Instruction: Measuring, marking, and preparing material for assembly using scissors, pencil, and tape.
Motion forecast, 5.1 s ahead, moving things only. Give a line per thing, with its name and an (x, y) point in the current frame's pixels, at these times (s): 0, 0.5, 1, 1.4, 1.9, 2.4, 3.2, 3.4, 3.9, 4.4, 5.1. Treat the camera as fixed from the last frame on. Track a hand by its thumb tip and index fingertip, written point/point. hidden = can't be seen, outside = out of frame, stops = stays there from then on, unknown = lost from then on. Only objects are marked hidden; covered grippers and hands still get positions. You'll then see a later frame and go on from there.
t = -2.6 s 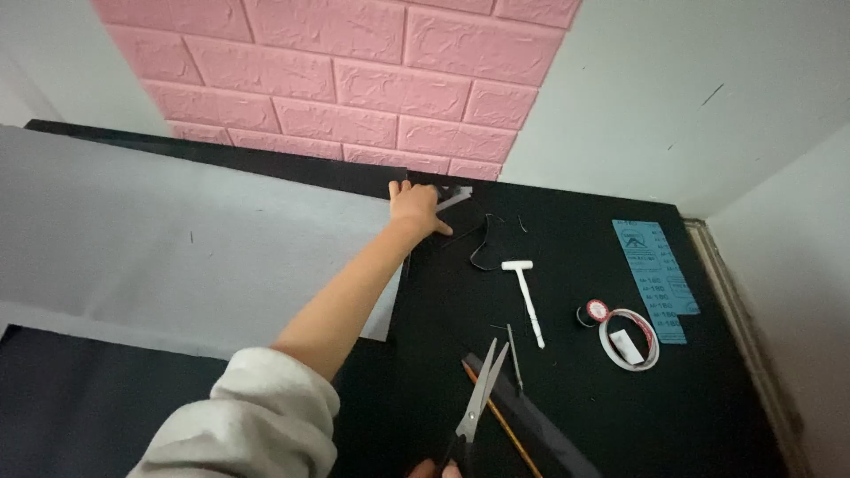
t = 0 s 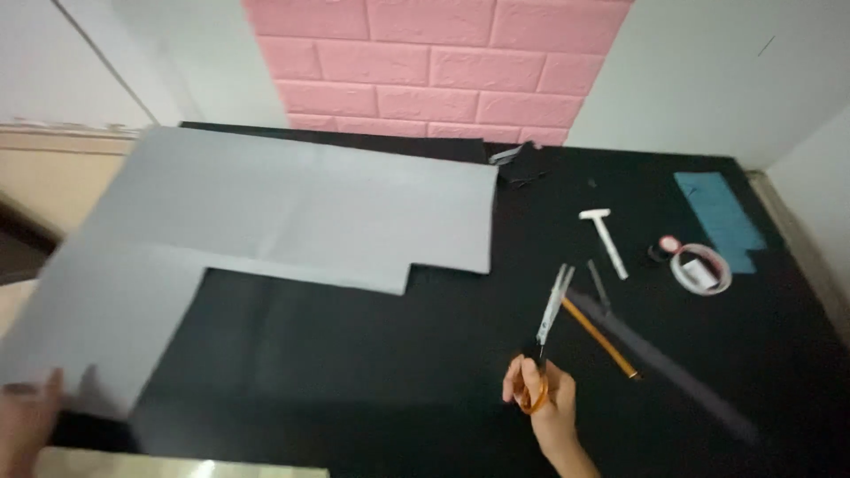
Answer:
orange-handled scissors: (542, 343) (455, 375) (521, 340) (577, 304) (543, 313) (535, 255) (663, 320) stops
large grey and black sheet: (259, 219) (266, 206) (262, 216) (259, 219) (259, 219) (259, 219) (259, 219) (259, 219) hidden hidden (282, 183)
small black rectangular piece: hidden hidden hidden hidden hidden hidden hidden hidden hidden (649, 348) (613, 233)
left hand: (61, 367)/(51, 408) (42, 360)/outside (2, 402)/(0, 405) (72, 358)/(17, 357) (470, 325)/(452, 277) (521, 273)/(505, 232) (439, 263)/(413, 217) (321, 285)/(294, 243) unknown
right hand: (526, 360)/(509, 395) (443, 396)/(437, 418) (507, 359)/(494, 374) (563, 320)/(547, 331) (533, 334)/(535, 336) (538, 281)/(552, 281) (671, 348)/(683, 342) (670, 346)/(679, 338) (703, 355)/(722, 339) (675, 321)/(678, 305) (606, 256)/(617, 221)

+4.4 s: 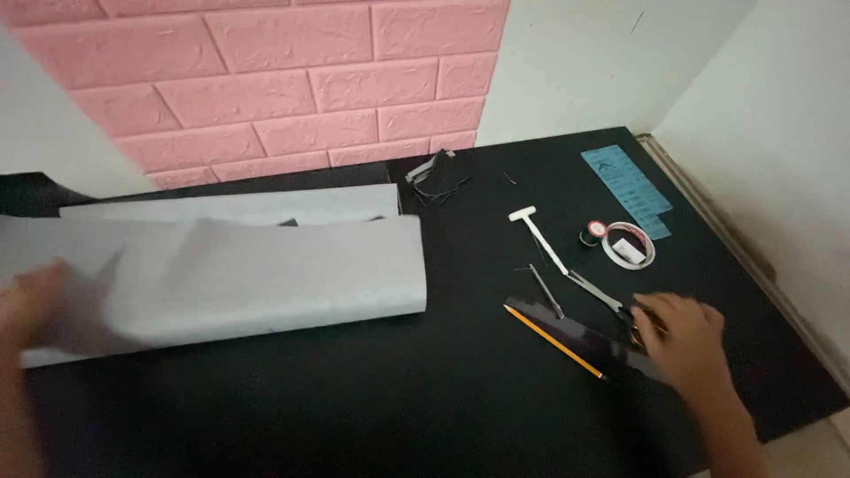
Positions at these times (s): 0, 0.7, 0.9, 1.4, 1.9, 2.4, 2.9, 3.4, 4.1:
small black rectangular piece: (622, 348) (550, 228) (556, 235) (581, 193) (469, 301) (424, 394) (422, 369) (380, 373) (385, 413)
small grey rectangular piece: hidden hidden hidden (516, 214) (399, 357) (351, 390) (345, 396) (343, 402) (354, 405)
right hand: (638, 315)/(635, 296) (550, 254)/(550, 212) (553, 226)/(565, 202) (607, 192)/(610, 186) (490, 296)/(503, 316) (438, 389)/(449, 361) (444, 359)/(457, 358) (401, 355)/(413, 355) (394, 389)/(411, 385)

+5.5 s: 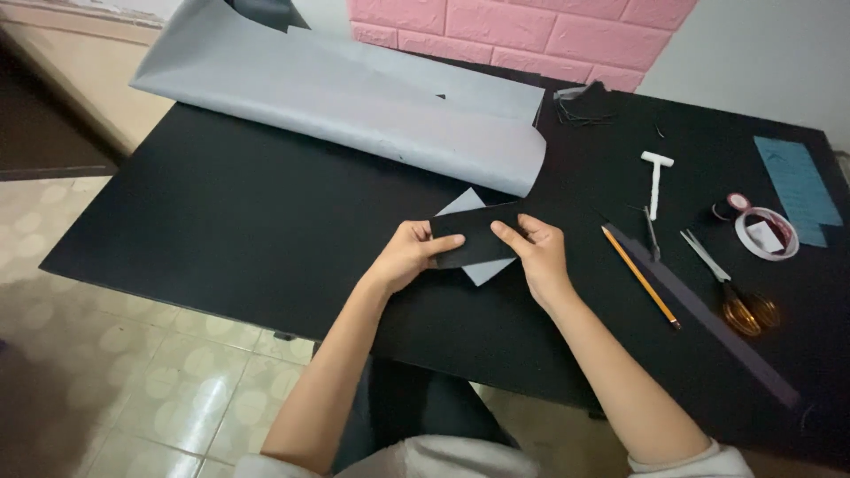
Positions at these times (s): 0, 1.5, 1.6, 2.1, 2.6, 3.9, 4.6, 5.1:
small grey rectangular piece: (474, 238) (464, 213) (464, 209) (468, 210) (471, 216) hidden hidden hidden
left hand: (466, 241)/(463, 236) (472, 243)/(470, 237) (479, 252)/(473, 243) (477, 255)/(474, 249) (471, 253)/(471, 248) (459, 233)/(459, 234) (477, 243)/(473, 208) (465, 243)/(465, 198)
right hand: (497, 226)/(501, 230) (479, 246)/(496, 221) (484, 241)/(500, 219) (477, 247)/(485, 250) (495, 236)/(497, 226) (487, 235)/(488, 225) (492, 238)/(492, 203) (496, 240)/(503, 188)

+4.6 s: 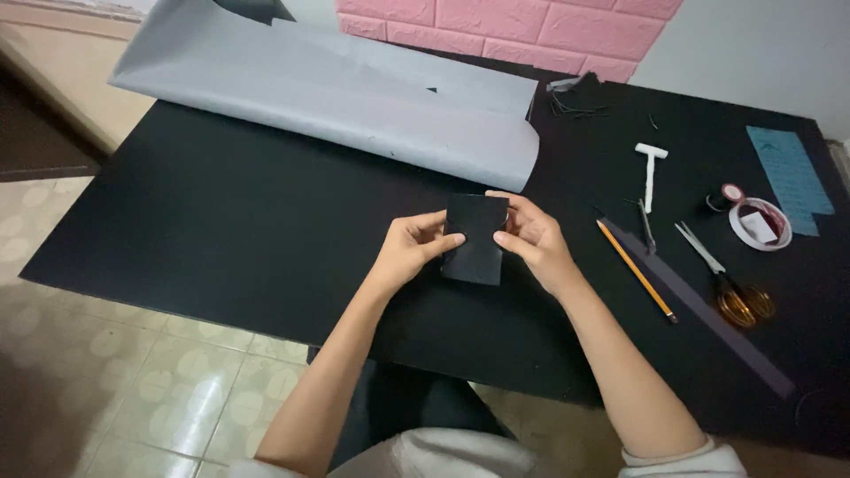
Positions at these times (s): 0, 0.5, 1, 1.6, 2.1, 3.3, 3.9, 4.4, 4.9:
small black rectangular piece: (474, 239) (472, 239) (474, 245) (505, 231) (516, 247) (482, 214) (487, 223) (491, 233) (485, 234)
small grey rectangular piece: hidden hidden (478, 213) (497, 248) hidden (505, 192) (504, 192) (496, 202) (488, 202)
left hand: (472, 240)/(467, 204) (460, 241)/(459, 194) (464, 246)/(464, 224) (493, 248)/(487, 246) (505, 258)/(496, 259) (464, 233)/(446, 198) (469, 227)/(467, 217) (492, 253)/(488, 230) (460, 229)/(474, 227)
right hand: (488, 236)/(487, 200) (491, 237)/(497, 184) (494, 234)/(494, 192) (514, 217)/(517, 199) (516, 230)/(519, 222) (511, 221)/(529, 196) (516, 218)/(531, 190) (516, 216)/(515, 186) (516, 217)/(515, 179)

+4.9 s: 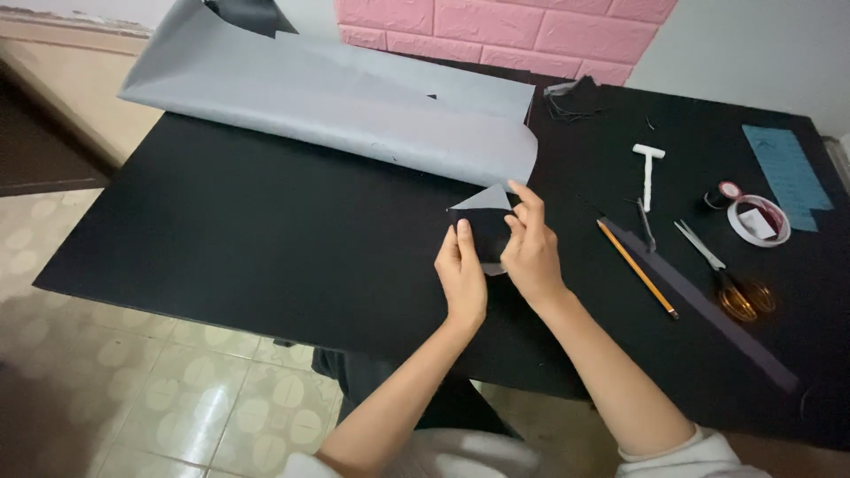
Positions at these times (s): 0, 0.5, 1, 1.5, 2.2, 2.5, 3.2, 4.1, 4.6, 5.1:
small black rectangular piece: (485, 235) (498, 232) (475, 222) (508, 244) (494, 258) stops
small grey rectangular piece: (487, 203) (500, 221) (471, 214) (493, 265) (481, 283) (479, 283) (481, 286) (487, 286) (484, 289) (487, 294)
left hand: (461, 231)/(475, 228) (475, 225)/(492, 226) (447, 227)/(452, 217) (437, 206)/(507, 241) (498, 242)/(491, 237) (492, 240)/(487, 236) (480, 227)/(476, 227) (486, 232)/(487, 234) (490, 233)/(491, 239) (485, 234)/(481, 237)
right hand: (514, 217)/(513, 180) (527, 209)/(524, 181) (509, 218)/(509, 203) (541, 202)/(533, 216) (512, 225)/(503, 230) (505, 236)/(502, 236) (502, 242)/(497, 242) (505, 238)/(501, 239) (503, 243)/(498, 241) (502, 238)/(495, 242)

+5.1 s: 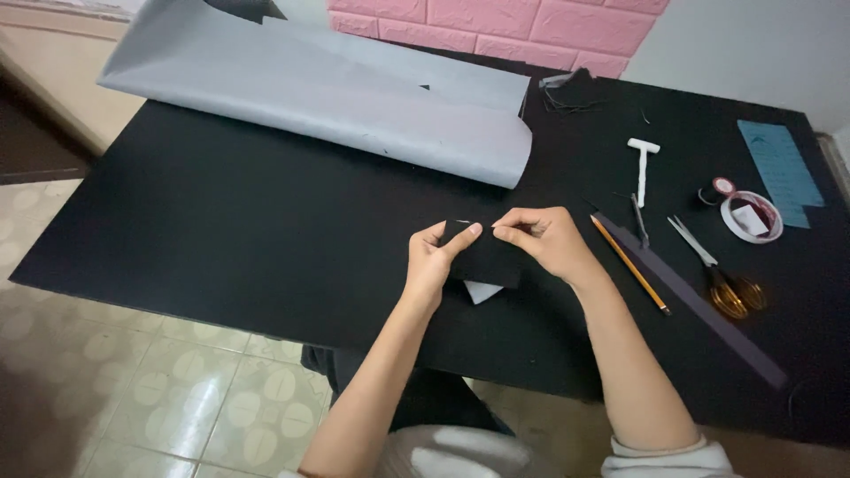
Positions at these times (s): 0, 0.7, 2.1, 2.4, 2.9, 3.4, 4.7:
small black rectangular piece: (483, 256) (483, 249) (477, 220) (479, 222) (481, 220) (482, 224) (501, 258)
small grey rectangular piece: (481, 288) (478, 277) (480, 225) (478, 224) (481, 224) (484, 228) (511, 294)
left hand: (479, 228)/(474, 230) (478, 223)/(474, 226) (460, 211)/(460, 214) (458, 214)/(459, 217) (456, 210)/(460, 220) (471, 217)/(465, 230) (485, 229)/(488, 242)
right hand: (496, 232)/(489, 236) (490, 219)/(489, 220) (497, 227)/(508, 232) (496, 222)/(502, 226) (505, 214)/(518, 226) (502, 215)/(510, 223) (503, 225)/(487, 227)

